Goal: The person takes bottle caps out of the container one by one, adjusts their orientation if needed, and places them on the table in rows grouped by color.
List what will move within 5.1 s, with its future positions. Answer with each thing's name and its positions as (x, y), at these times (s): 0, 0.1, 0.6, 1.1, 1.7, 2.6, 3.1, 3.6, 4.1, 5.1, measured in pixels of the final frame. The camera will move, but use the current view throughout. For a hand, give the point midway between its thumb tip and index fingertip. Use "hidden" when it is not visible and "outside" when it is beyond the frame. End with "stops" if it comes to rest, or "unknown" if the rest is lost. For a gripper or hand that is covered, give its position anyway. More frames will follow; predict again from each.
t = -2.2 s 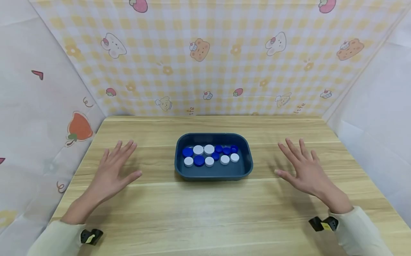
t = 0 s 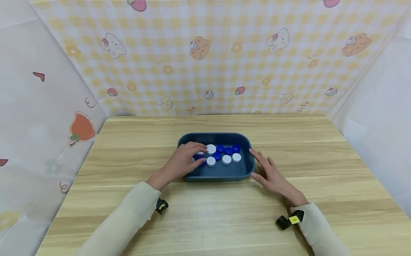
small white bottle cap: (211, 161) (211, 161) (211, 161) (211, 161) (210, 161) (213, 162) (214, 161) (212, 165) (202, 183) (185, 200)
left hand: (204, 157) (205, 157) (209, 160) (210, 161) (211, 165) (214, 165) (216, 165) (213, 171) (203, 190) (187, 204)

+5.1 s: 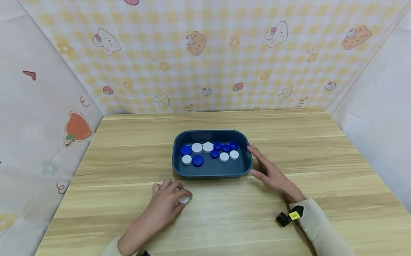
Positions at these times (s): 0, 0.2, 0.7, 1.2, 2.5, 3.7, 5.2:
small blue bottle cap: (215, 154) (215, 154) (215, 154) (215, 154) (215, 154) (215, 156) (216, 165)
left hand: (185, 203) (184, 203) (185, 203) (189, 200) (213, 149) (215, 156) (216, 168)

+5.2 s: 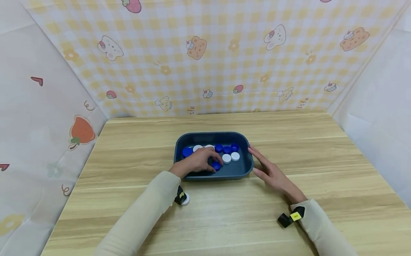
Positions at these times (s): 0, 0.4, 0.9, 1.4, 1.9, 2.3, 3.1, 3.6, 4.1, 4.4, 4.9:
small blue bottle cap: (216, 166) (216, 166) (215, 163) (212, 163) (203, 185) (191, 199) (184, 218) stops
left hand: (217, 169) (217, 169) (217, 165) (214, 166) (204, 190) (193, 205) (186, 223) (185, 226) (185, 227) (187, 228) (193, 200)

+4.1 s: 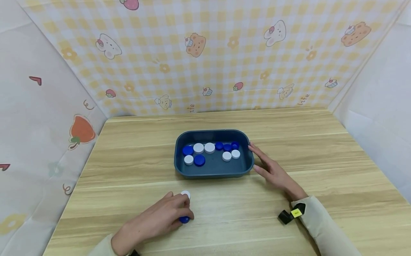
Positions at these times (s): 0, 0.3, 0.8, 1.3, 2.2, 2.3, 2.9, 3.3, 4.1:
left hand: (186, 225) (187, 226) (193, 198) (206, 172) (224, 153) (225, 152) (227, 155) (226, 157) (227, 163)

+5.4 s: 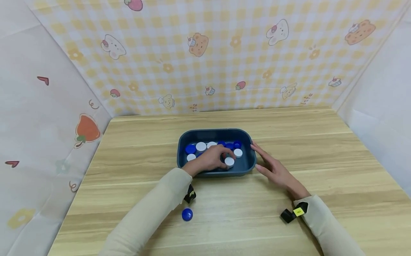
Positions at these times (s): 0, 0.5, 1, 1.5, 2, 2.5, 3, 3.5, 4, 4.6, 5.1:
small white bottle cap: (229, 162) (226, 155) (217, 163) (210, 179) (203, 192) (201, 197) stops
left hand: (231, 165) (227, 158) (218, 166) (211, 183) (205, 197) (202, 201) (200, 200) (200, 200) (201, 200) (205, 196) (215, 163)

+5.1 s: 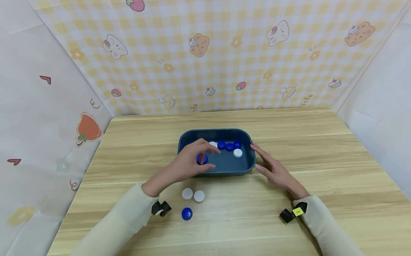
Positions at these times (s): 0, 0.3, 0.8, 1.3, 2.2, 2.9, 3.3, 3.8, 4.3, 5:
small blue bottle cap: (222, 144) (222, 144) (222, 144) (222, 144) (222, 147) (223, 149) (223, 149) (222, 153) (220, 167) (208, 193)
left hand: (215, 162) (220, 174) (227, 145) (224, 143) (222, 149) (225, 151) (228, 152) (225, 156) (221, 171) (209, 197)

